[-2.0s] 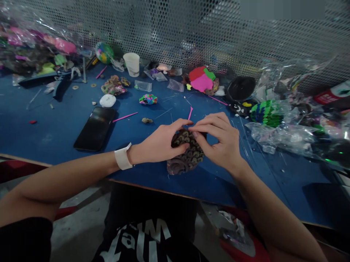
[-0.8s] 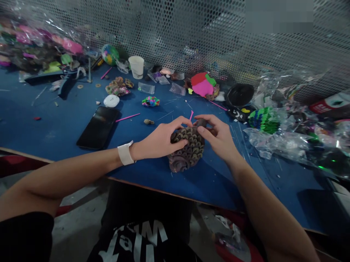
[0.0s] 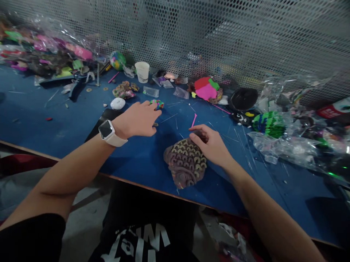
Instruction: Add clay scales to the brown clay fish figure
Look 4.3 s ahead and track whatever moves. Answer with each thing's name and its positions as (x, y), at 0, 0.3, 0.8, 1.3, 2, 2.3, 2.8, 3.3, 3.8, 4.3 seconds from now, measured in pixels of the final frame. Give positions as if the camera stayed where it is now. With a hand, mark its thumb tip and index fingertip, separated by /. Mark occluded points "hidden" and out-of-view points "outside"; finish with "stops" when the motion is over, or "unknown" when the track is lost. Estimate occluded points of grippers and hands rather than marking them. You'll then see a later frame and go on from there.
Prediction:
small olive-brown clay lump: (156, 124) (165, 122) (188, 133) (189, 129) (170, 125) (163, 123) (153, 121) stops
left hand: (157, 124)/(160, 119) (161, 123)/(163, 127) (186, 136)/(192, 131) (186, 133)/(194, 129) (170, 125)/(167, 128) (166, 125)/(159, 126) (186, 136)/(193, 136) (190, 139)/(189, 139) (190, 141)/(189, 139) (190, 140)/(193, 137)
right hand: (189, 132)/(189, 131) (192, 131)/(192, 130) (189, 137)/(190, 136) (197, 131)/(194, 133) (194, 133)/(189, 130) (190, 135)/(189, 137) (187, 138)/(191, 134) stops

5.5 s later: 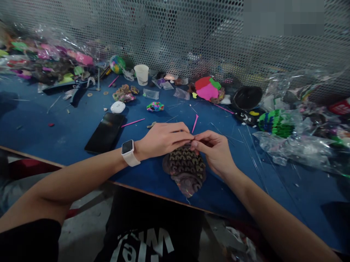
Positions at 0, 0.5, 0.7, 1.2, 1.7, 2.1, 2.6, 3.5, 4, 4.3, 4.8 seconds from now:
small olive-brown clay lump: (151, 125) (151, 125) (151, 125) (151, 125) (151, 125) (151, 125) (151, 125) (151, 125) (151, 125) (160, 128) (174, 133)
left hand: (190, 140)/(192, 139) (190, 140)/(194, 138) (190, 140)/(193, 139) (190, 140)/(193, 139) (184, 145)/(183, 145) (194, 152)/(193, 147) (193, 152)/(193, 147) (192, 152)/(191, 148) (192, 145)/(185, 143) (179, 136)/(177, 136) (158, 128)/(162, 126)
right hand: (188, 144)/(194, 141) (189, 145)/(196, 140) (190, 145)/(196, 140) (188, 141)/(187, 144) (198, 130)/(198, 128) (200, 137)/(194, 136) (198, 145)/(193, 147) (196, 144)/(191, 147) (192, 136)/(198, 134) (189, 138)/(192, 139) (189, 138)/(190, 141)

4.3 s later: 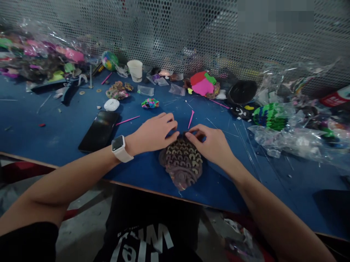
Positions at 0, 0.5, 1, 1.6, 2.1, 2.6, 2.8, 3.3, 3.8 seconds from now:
small olive-brown clay lump: (153, 124) (166, 128) (182, 133) hidden hidden hidden hidden hidden hidden
left hand: (175, 132)/(173, 132) (153, 125)/(158, 123) (183, 137)/(187, 135) (180, 129)/(181, 133) (170, 131)/(171, 129) (175, 133)/(178, 129) (181, 133)/(185, 130) (185, 136)/(187, 136) (189, 142)/(190, 139)
right hand: (184, 133)/(188, 134) (184, 134)/(186, 137) (187, 136)/(183, 134) (200, 125)/(199, 126) (193, 127)/(189, 124) (187, 133)/(182, 130) (189, 133)/(186, 128) (184, 136)/(194, 134) (184, 144)/(200, 136)

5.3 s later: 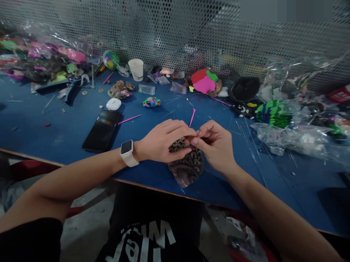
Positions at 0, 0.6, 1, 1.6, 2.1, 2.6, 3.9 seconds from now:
left hand: (191, 147)/(195, 137) (192, 145)/(192, 138) (190, 139)/(189, 136) (191, 141)/(190, 136) (191, 139)/(187, 136) (188, 136)/(191, 132) (188, 135)/(190, 133)
right hand: (186, 143)/(199, 137) (187, 146)/(199, 137) (187, 140)/(197, 135) (188, 137)/(197, 136) (188, 135)/(194, 134) (189, 136)/(195, 133) (186, 136)/(188, 142)

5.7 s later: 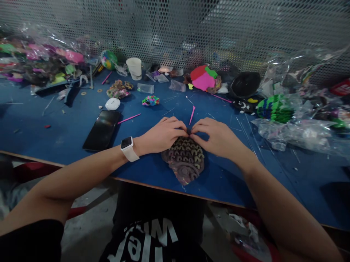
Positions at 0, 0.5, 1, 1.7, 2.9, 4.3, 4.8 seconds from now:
small olive-brown clay lump: hidden hidden (171, 129) (187, 131) hidden hidden hidden
left hand: (178, 133)/(186, 138) (177, 135)/(188, 137) (167, 128)/(164, 127) (185, 134)/(187, 129) (178, 127)/(181, 128) (190, 137)/(190, 132) (189, 137)/(190, 133)
right hand: (192, 135)/(191, 137) (196, 137)/(192, 140) (192, 130)/(190, 133) (187, 133)/(185, 133) (195, 123)/(191, 123) (183, 135)/(190, 136) (184, 137)/(192, 134)

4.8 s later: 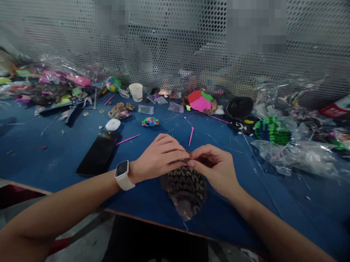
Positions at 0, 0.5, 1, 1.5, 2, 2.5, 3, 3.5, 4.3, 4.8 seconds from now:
left hand: (188, 163)/(189, 158) (187, 162)/(189, 158) (188, 160)/(188, 155) (188, 162)/(189, 156) (189, 164)/(190, 159) (189, 165)/(191, 158) (188, 161)/(190, 156) (189, 161)/(190, 155) (187, 158)/(189, 156) (186, 155)/(189, 151)
right hand: (183, 163)/(192, 159) (183, 162)/(191, 159) (182, 162)/(191, 157) (183, 162)/(191, 157) (187, 161)/(193, 158) (185, 164)/(193, 158) (184, 166)/(191, 160) (185, 165)/(193, 158) (183, 164)/(191, 158) (186, 157)/(189, 153)

